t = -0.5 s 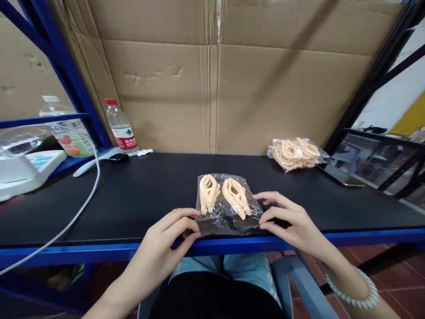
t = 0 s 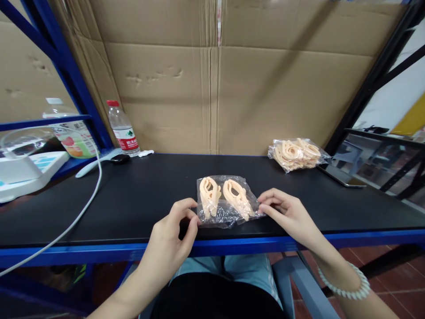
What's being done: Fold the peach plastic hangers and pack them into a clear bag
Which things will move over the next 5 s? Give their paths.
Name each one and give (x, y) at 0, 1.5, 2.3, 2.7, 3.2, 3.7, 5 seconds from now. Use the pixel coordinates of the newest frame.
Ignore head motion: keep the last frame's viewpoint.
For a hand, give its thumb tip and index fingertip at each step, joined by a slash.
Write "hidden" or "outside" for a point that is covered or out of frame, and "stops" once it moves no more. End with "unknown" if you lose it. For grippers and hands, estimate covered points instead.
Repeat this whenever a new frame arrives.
clear bag of folded peach hangers: (226, 201) (227, 200) (233, 209) (231, 211) (233, 234) (236, 234) (219, 180)
left hand: (196, 217)/(197, 206) (203, 221)/(206, 225) (203, 259)/(215, 202) (198, 258)/(225, 211) (207, 239)/(231, 233) (210, 236)/(230, 222) (204, 171)/(199, 164)
right hand: (260, 205)/(261, 202) (265, 210)/(254, 211) (271, 252)/(253, 197) (265, 262)/(239, 207) (260, 244)/(243, 228) (260, 240)/(246, 226) (232, 168)/(235, 157)

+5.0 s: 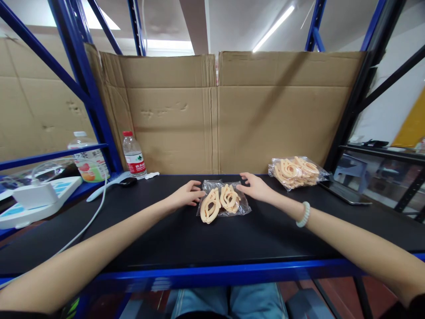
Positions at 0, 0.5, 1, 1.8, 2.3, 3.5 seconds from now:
clear bag of folded peach hangers: (222, 200) (222, 198) (221, 197) (223, 197) (224, 196) (178, 178)
left hand: (207, 192)/(203, 184) (200, 201)/(208, 184) (204, 206)/(211, 189) (209, 211)/(220, 200) (217, 209)/(221, 192) (173, 189)/(177, 180)
right hand: (235, 189)/(237, 177) (207, 223)/(207, 204) (210, 214)/(210, 199) (233, 216)/(226, 196) (236, 203)/(235, 184) (173, 189)/(178, 178)

